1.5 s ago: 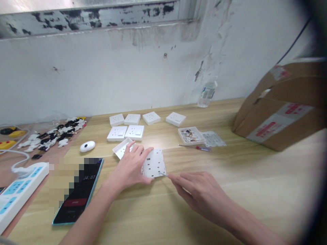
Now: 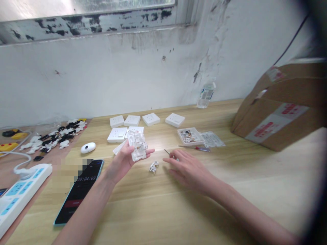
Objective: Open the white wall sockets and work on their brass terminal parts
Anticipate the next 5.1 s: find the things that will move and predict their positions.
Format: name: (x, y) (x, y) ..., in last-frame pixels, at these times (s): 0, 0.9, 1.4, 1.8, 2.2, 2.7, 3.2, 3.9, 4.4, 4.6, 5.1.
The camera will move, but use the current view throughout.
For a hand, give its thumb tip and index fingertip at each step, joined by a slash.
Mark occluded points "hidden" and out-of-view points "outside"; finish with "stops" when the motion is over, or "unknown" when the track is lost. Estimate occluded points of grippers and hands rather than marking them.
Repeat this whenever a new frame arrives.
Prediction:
white socket base plate: (137, 144) (143, 174) (150, 176) (149, 177) (149, 177) (151, 177) (151, 191) (152, 184) stops
green-handled screwdriver: (170, 154) (175, 157) (177, 159) (178, 160) (178, 160) (178, 160) (178, 160) (178, 160) hidden hidden hidden
red and purple screwdriver: (197, 148) (197, 148) (197, 148) (197, 148) (197, 148) (190, 147) (191, 150) (163, 164) (157, 162) (152, 167) (153, 165)
small white switch module: (154, 167) (144, 144) hidden hidden hidden hidden hidden hidden hidden hidden hidden
left hand: (134, 144)/(143, 135) (147, 186)/(140, 158) (144, 183)/(143, 163) (131, 169)/(131, 159) (125, 167)/(128, 166) (142, 178)/(149, 169) (152, 199)/(147, 179) (152, 198)/(160, 183) stops
right hand: (172, 168)/(164, 161) (141, 149)/(141, 144) (179, 174)/(174, 166) (179, 173)/(174, 174) (147, 153)/(146, 153) (190, 149)/(189, 146) (195, 152)/(196, 153) (166, 156)/(168, 164) (157, 157)/(153, 155) (154, 157)/(150, 158) (155, 159)/(144, 157)

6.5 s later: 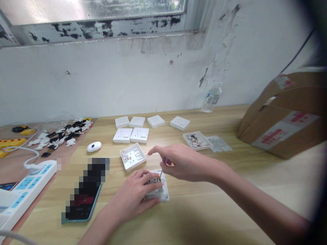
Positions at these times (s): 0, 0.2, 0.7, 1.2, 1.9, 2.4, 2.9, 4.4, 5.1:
red and purple screwdriver: (163, 164) (164, 165) (165, 163) (165, 163) (166, 168) (167, 163) (163, 165) hidden (168, 157)
left hand: (157, 199)/(165, 186) (157, 199)/(165, 186) (157, 199)/(166, 187) (158, 199)/(166, 186) (158, 199)/(166, 187) (157, 198)/(166, 185) (159, 197)/(163, 181) (167, 171)/(171, 168) (169, 172)/(172, 168)
right hand: (164, 161)/(150, 154) (165, 160)/(151, 155) (166, 159)/(152, 153) (164, 158)/(153, 153) (168, 164)/(154, 158) (168, 159)/(156, 153) (162, 160)/(151, 155) (154, 151)/(155, 153) (158, 152)/(155, 148)

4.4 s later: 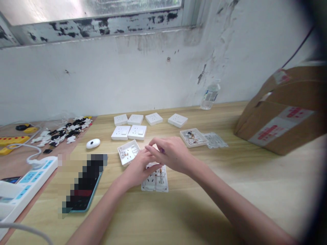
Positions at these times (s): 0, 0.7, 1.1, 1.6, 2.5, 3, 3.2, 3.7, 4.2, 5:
white socket base plate: (155, 179) (154, 178) (155, 180) (154, 178) (150, 174) stops
red and purple screwdriver: hidden (163, 151) (163, 151) (172, 143) (159, 150) (162, 143) (160, 143) (159, 140) (136, 140) (140, 141)
left hand: (162, 166)/(165, 163) (164, 168)/(167, 163) (165, 173)/(165, 167) (163, 168)/(158, 169) (133, 150)/(135, 149) (132, 149)/(135, 147) (130, 147)/(133, 143) (129, 147)/(132, 146) (128, 145)/(129, 144) (125, 143)/(127, 144)
right hand: (148, 147)/(150, 149) (152, 148)/(150, 144) (153, 148)/(150, 143) (164, 138)/(161, 135) (161, 152)/(156, 153) (156, 158)/(156, 160) (155, 158)/(155, 159) (154, 158)/(155, 158) (132, 146)/(133, 146) (133, 146)/(131, 144)

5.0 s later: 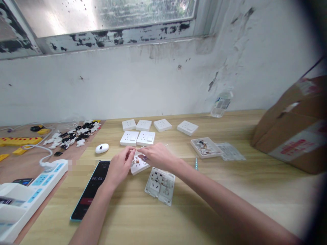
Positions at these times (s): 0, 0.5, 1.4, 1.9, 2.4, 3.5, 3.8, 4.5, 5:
white socket base plate: (160, 186) (164, 188) (168, 176) (173, 184) (173, 183) (170, 192) (170, 194) (171, 190) (174, 196)
green-handled screwdriver: (197, 164) (197, 164) (204, 163) (195, 158) (201, 164) (184, 175) (190, 185) (182, 220) (185, 189)
red and purple screwdriver: (153, 151) (174, 151) (183, 158) stops
left hand: (135, 151)/(136, 151) (164, 205)/(167, 177) (172, 186)/(164, 166) (174, 206)/(166, 169) (176, 204)/(174, 167) (175, 201)/(164, 175) (170, 217)/(172, 171) (172, 211)/(174, 175) (172, 215)/(175, 178)
right hand: (142, 154)/(140, 152) (172, 152)/(166, 147) (201, 167)/(194, 158) (187, 156)/(184, 160) (192, 160)/(195, 167) (174, 176)/(179, 178) (183, 189)/(183, 188) (179, 220)/(176, 221) (178, 191)/(178, 192)

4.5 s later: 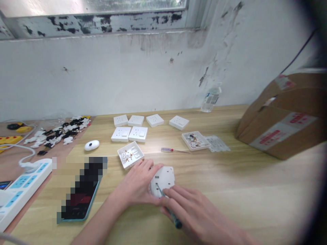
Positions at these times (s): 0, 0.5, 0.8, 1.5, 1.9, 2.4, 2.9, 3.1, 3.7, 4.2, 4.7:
white socket base plate: (162, 182) (165, 187) (163, 184) (164, 186) (161, 181) (140, 153) (144, 159) (144, 166) (150, 187) stops
green-handled screwdriver: (170, 209) (173, 179) (198, 189) (190, 192) (202, 178) (186, 173) (182, 172) stops
socket module with brass terminals: hidden hidden hidden hidden hidden (159, 176) (159, 174) (166, 172) (165, 168) (166, 171) (169, 174)
left hand: (163, 201)/(165, 168) (163, 205)/(166, 170) (161, 205)/(165, 167) (161, 204)/(166, 168) (160, 199)/(162, 164) (137, 149)/(145, 148) (150, 168)/(144, 148) (147, 176)/(146, 157) (151, 209)/(149, 181) (163, 164)/(165, 166) (163, 168)/(165, 170)
right hand: (168, 209)/(166, 210) (168, 182)/(168, 183) (192, 191)/(188, 189) (184, 195)/(184, 196) (194, 178)/(191, 176) (183, 174)/(179, 173) (164, 182)/(162, 171) (171, 178)/(169, 171) (169, 174)/(167, 167) (172, 149)/(171, 148) (173, 147)/(173, 150)

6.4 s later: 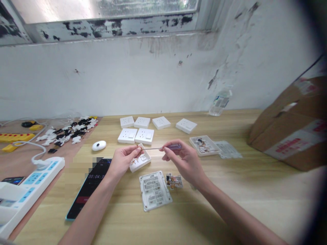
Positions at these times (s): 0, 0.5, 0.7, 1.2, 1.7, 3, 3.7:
red and purple screwdriver: (165, 148) (158, 152) (159, 157) (156, 157) (155, 156) (154, 157) (153, 159)
right hand: (164, 149)/(164, 148) (160, 151)/(156, 157) (157, 156)/(154, 161) (155, 157)/(155, 161) (156, 155)/(156, 162) (153, 155)/(152, 161) (152, 157)/(152, 162)

